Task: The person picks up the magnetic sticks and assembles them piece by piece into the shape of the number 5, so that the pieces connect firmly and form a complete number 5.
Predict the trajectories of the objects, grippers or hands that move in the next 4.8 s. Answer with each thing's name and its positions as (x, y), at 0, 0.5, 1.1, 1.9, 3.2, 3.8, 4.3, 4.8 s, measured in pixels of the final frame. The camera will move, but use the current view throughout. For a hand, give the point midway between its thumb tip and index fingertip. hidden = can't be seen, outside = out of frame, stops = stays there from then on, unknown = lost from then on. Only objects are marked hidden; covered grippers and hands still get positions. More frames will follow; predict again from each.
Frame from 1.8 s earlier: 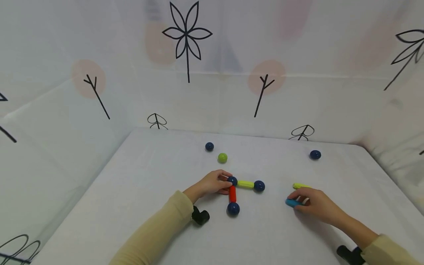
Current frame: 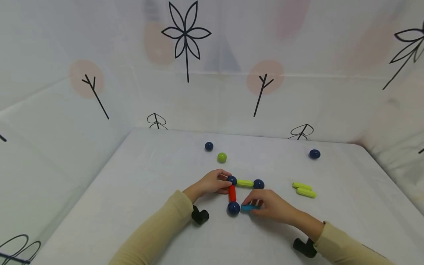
dark blue magnetic ball: (315, 154) (315, 154) (315, 154) (315, 154) (315, 154) (315, 154) (314, 154) (313, 163)
left hand: (238, 181) (235, 180) (238, 206) stops
right hand: (253, 209) (252, 210) (252, 211) (274, 190) (309, 171) (319, 160) (323, 158) (320, 163)

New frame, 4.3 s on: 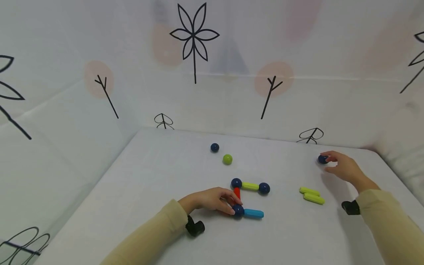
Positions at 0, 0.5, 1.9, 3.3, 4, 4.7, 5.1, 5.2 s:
dark blue magnetic ball: (323, 159) (321, 169) (298, 186) (274, 211) (269, 215) stops
right hand: (332, 163) (329, 168) (303, 189) (278, 213) (274, 218) (281, 214) (293, 209) (296, 208)

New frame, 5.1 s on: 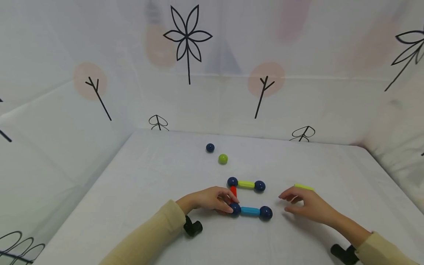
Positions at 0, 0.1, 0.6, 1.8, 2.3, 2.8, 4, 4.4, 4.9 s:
lime green magnetic stick: hidden hidden hidden (306, 196) (301, 200) (291, 207) (272, 224) (268, 223) (268, 223)
left hand: (241, 208) (241, 208) (241, 208) (243, 200) stops
right hand: (288, 206) (291, 204) (302, 200) (313, 197) (307, 199) (296, 204) (279, 215) (276, 214) (275, 209)

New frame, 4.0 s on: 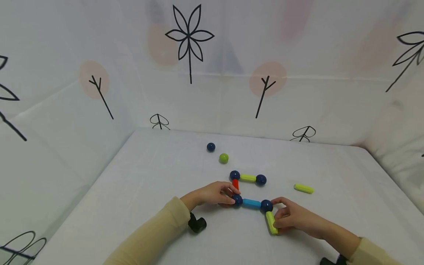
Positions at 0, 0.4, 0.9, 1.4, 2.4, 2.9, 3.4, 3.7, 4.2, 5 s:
lime green magnetic ball: (224, 158) (224, 158) (224, 158) (224, 158) (224, 158) (224, 158) (224, 156) (224, 157) (221, 161) (235, 183)
left hand: (243, 199) (243, 199) (242, 197) (233, 183) (228, 157) (230, 156) (231, 156) (230, 157) (228, 161) (242, 184)
right hand: (279, 215) (276, 213) (275, 208) stops

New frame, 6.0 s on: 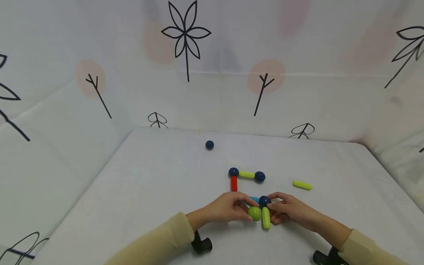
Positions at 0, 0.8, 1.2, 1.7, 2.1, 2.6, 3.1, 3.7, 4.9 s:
lime green magnetic ball: (254, 213) (264, 234) stops
left hand: (260, 214) (270, 234) (273, 234) (272, 233) (264, 220) (242, 197) stops

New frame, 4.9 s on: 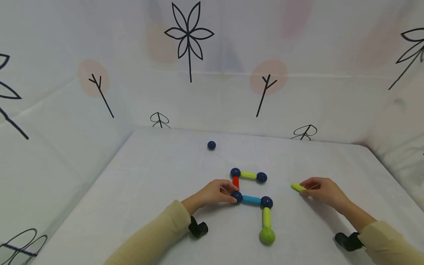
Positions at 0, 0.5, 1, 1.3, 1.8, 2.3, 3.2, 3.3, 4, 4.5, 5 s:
lime green magnetic stick: (300, 188) (288, 190) (273, 196) (264, 203) (254, 217) (250, 229) (252, 233) (253, 234) (251, 230) stops
left hand: (244, 198) (244, 197) (244, 197) (244, 198) (244, 197) (244, 197) (244, 197) (244, 198) (244, 197) (235, 181) (223, 159)
right hand: (309, 190) (296, 192) (281, 198) (271, 205) (261, 220) (258, 231) (264, 241) (265, 241) stops

